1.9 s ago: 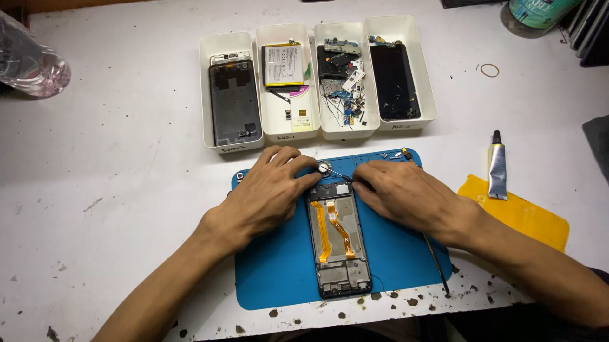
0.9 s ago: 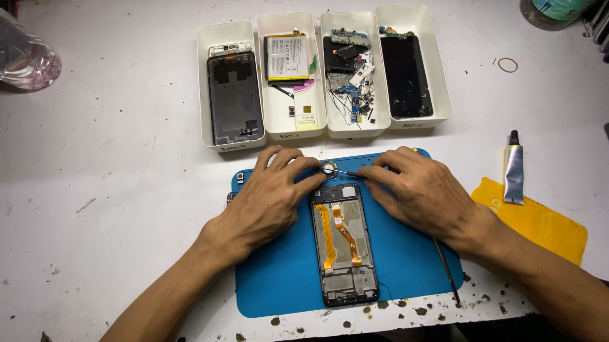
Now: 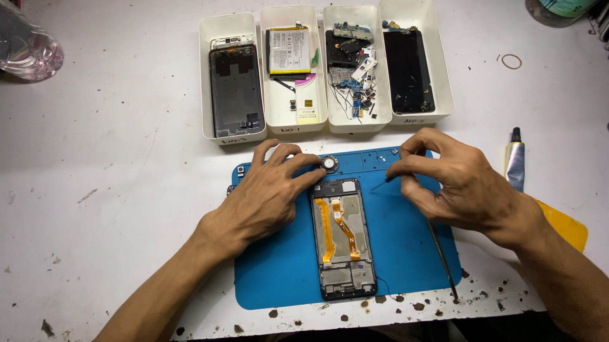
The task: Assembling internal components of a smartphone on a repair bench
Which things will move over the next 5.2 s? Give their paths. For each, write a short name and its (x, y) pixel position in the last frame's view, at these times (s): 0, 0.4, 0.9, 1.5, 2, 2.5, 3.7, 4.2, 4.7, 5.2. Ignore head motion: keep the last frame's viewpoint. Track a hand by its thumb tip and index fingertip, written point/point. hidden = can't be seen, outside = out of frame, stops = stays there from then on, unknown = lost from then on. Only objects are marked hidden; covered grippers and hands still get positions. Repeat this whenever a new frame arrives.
small black precision screwdriver: (388, 181) (369, 180) (348, 174) (291, 151) (292, 152) (292, 151) (348, 169) stops
left hand: (292, 192)/(326, 168) (239, 154)/(267, 130) (214, 153)/(241, 141) (229, 161)/(248, 149) (234, 164)/(251, 152) (232, 165)/(251, 151) (288, 195)/(307, 186) (291, 196)/(307, 186) (294, 195)/(316, 184) (301, 198)/(317, 184)
right hand: (402, 178)/(388, 171) (376, 194)/(361, 178) (356, 185)/(344, 173) (298, 153)/(289, 144) (297, 156)/(288, 147) (298, 153)/(289, 144) (353, 170)/(348, 161) stops

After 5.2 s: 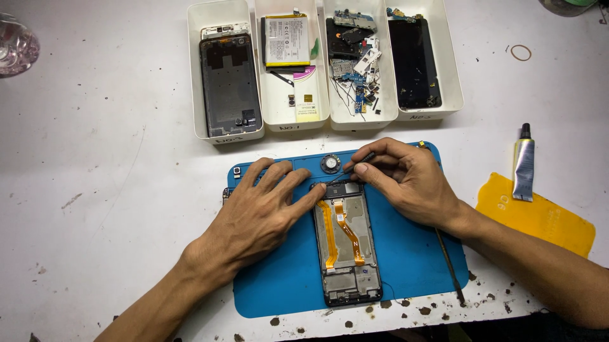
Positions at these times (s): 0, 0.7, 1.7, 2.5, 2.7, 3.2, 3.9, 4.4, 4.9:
small black precision screwdriver: (353, 169) (344, 171) (330, 179) (324, 183) stops
left hand: (303, 201)/(320, 186) (302, 201)/(318, 188) (291, 200)/(313, 192) (290, 196)/(307, 191) (284, 191)/(302, 186) (280, 188)/(296, 185) (283, 191)/(300, 186) stops
right hand: (358, 171)/(352, 161) (353, 173)/(347, 158) (340, 178)/(330, 166) (332, 189)/(323, 176) (329, 186)/(321, 173) (328, 180)/(320, 173) (329, 175)/(322, 169) (330, 175)/(320, 168) (324, 179)/(322, 169)

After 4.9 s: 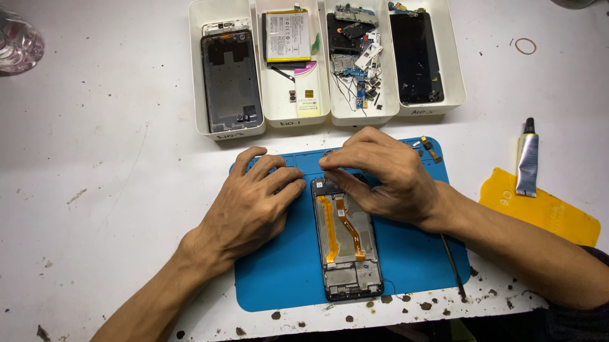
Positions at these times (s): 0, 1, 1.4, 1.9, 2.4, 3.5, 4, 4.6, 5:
left hand: (285, 186)/(302, 183) (286, 188)/(304, 183) (290, 191)/(306, 185) (354, 288)/(354, 271) (355, 295)/(348, 273) (354, 278)/(348, 272) (349, 294)/(349, 276) stops

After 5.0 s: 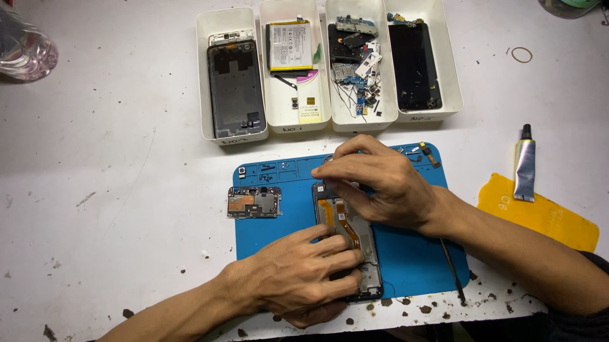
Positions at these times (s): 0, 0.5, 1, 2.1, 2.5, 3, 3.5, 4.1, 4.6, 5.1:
small black precision screwdriver: (324, 181) (322, 180) (321, 180) (373, 137) (368, 163) (363, 168) (355, 167) (352, 165) (367, 163) (366, 166)
left hand: (351, 298)/(348, 281) (351, 298)/(347, 280) (350, 302)/(350, 280) (320, 233)/(330, 214) (302, 216)/(323, 192) (330, 207)/(331, 169) (334, 211)/(333, 172) (332, 214)/(333, 172) stops
right hand: (328, 181)/(317, 173) (322, 179)/(320, 172) (324, 185)/(316, 171) (390, 147)/(390, 139) (378, 171)/(371, 159) (372, 176)/(367, 166) (363, 177)/(357, 166) (363, 170)/(356, 160) (375, 171)/(369, 159) (376, 172)/(373, 162)

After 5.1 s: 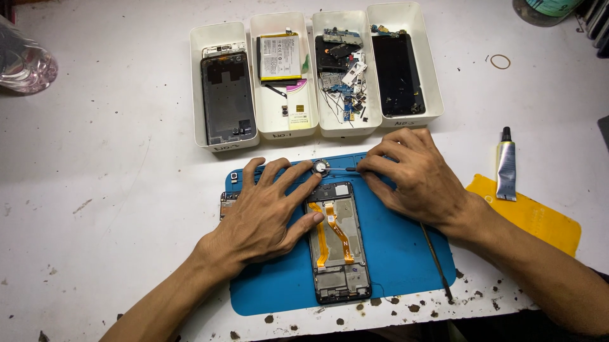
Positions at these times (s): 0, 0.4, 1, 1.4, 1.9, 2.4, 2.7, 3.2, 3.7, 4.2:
small black precision screwdriver: (353, 169) (351, 169) (338, 170) (334, 169) (348, 166) (358, 165) (352, 165) (343, 167) (339, 167) (356, 164)
right hand: (362, 175)/(359, 166) (359, 173)/(358, 166) (346, 176)/(342, 167) (341, 171)/(337, 163) (359, 173)/(357, 159) (372, 174)/(369, 157) (366, 172)/(362, 160) (354, 170)/(353, 163) (348, 170)/(345, 156) (371, 169)/(369, 156)

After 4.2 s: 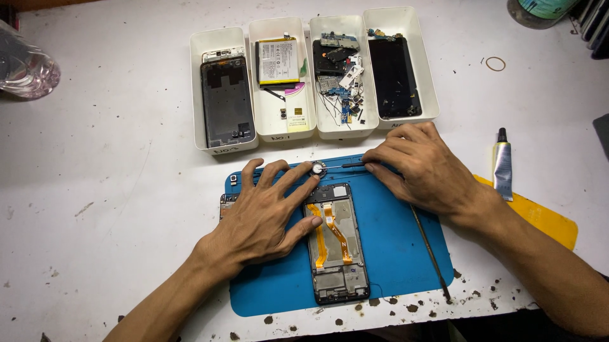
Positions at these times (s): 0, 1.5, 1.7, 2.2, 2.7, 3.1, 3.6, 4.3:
small black precision screwdriver: (353, 165) (346, 166) (353, 165) (336, 168) (339, 170) (347, 165) (342, 167) (347, 164)
right hand: (368, 170)/(366, 158) (357, 171)/(358, 159) (364, 171)/(365, 159) (346, 169)/(347, 163) (348, 173)/(347, 164) (357, 167)/(358, 159) (353, 171)/(352, 161) (357, 169)/(358, 157)

